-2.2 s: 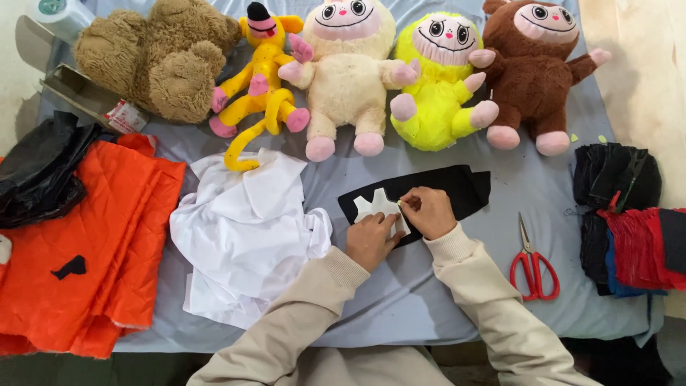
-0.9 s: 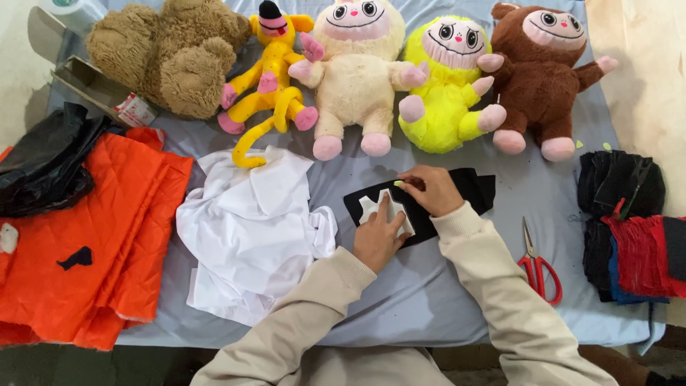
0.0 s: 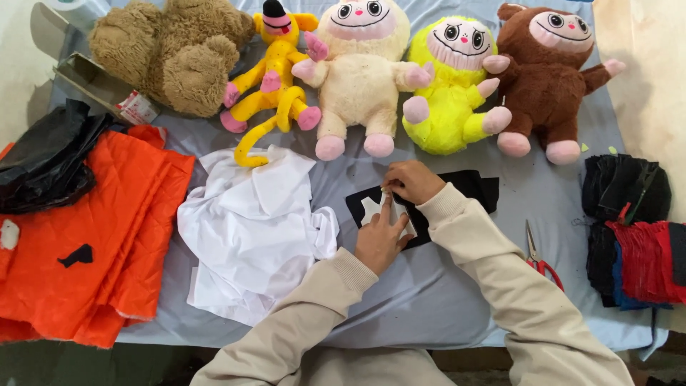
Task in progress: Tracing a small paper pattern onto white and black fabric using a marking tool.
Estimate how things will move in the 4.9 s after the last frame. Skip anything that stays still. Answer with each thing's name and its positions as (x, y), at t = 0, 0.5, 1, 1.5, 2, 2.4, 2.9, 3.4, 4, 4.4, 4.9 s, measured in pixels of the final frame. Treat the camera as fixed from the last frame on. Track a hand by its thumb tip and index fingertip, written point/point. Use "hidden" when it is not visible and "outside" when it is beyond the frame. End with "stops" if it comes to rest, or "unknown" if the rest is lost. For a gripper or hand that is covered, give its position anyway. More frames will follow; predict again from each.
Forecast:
small yellow tailor's chalk: (384, 189) (393, 187) (389, 186) hidden hidden hidden (380, 201) (373, 197) (374, 199) (363, 197) hidden
right hand: (387, 189)/(388, 187) (395, 188)/(396, 186) (393, 185)/(391, 183) (379, 191)/(384, 190) (377, 197)/(382, 199) (377, 199)/(380, 201) (384, 201)/(381, 199) (377, 196)/(376, 196) (377, 196)/(376, 196) (368, 196)/(367, 193) (374, 191)/(375, 193)

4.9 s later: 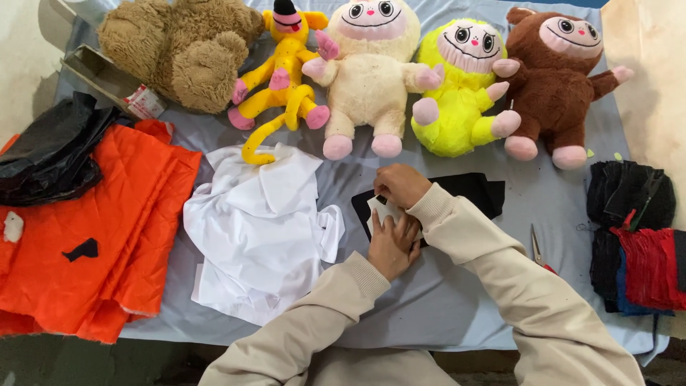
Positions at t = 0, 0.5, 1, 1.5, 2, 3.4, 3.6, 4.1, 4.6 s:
left hand: (418, 245)/(414, 219) (417, 244)/(415, 219) (418, 245)/(414, 220) (420, 244)/(409, 230) (426, 239)/(405, 239) (422, 243)/(405, 233) (420, 242)/(405, 233) (424, 238)/(403, 235) (392, 223)/(404, 215)
right hand: (381, 191)/(381, 193) (374, 195)/(375, 195) (370, 197)/(371, 197) (371, 217)/(369, 217) (371, 213)/(370, 215) (363, 222)/(364, 221) (368, 217)/(367, 218) (365, 217)/(363, 220) (421, 198)/(421, 193)

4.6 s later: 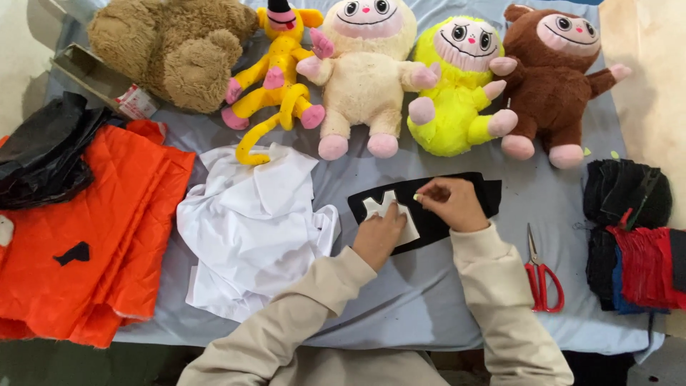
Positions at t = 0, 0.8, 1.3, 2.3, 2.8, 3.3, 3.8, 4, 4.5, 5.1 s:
small yellow tailor's chalk: (417, 197) hidden hidden hidden hidden (376, 253) (375, 253) (376, 257) (378, 257) hidden
left hand: (389, 223)/(401, 216) (385, 220)/(386, 215) (382, 218)/(384, 216) (369, 226)/(381, 216) (369, 227)/(381, 216) (373, 230)/(383, 216) (375, 232)/(384, 217) (379, 235)/(385, 216) (382, 244)/(398, 201) (378, 232)/(400, 202)
right hand: (418, 198)/(418, 194) (370, 233)/(372, 235) (367, 231)/(366, 231) (374, 253)/(373, 254) (371, 241)/(370, 243) (375, 260)/(376, 259) (375, 259)/(375, 258) (376, 264)/(378, 261) (383, 263)/(380, 261) (399, 253)/(399, 255)

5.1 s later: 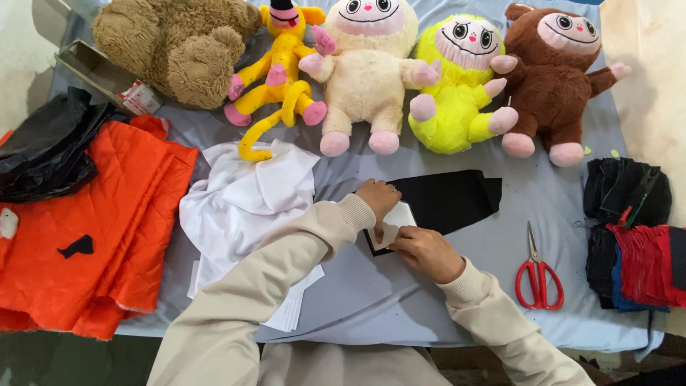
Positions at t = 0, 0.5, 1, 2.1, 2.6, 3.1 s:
left hand: (376, 228)/(398, 198) (378, 242)/(397, 198) (378, 243)/(397, 199) (399, 201)/(390, 170) (390, 244)/(377, 184) (378, 239)/(371, 187)
right hand: (396, 249)/(397, 250) (398, 250)/(399, 250) (412, 244)/(413, 245) (418, 212)/(422, 197) (420, 203)/(419, 194) (422, 207)/(422, 200)

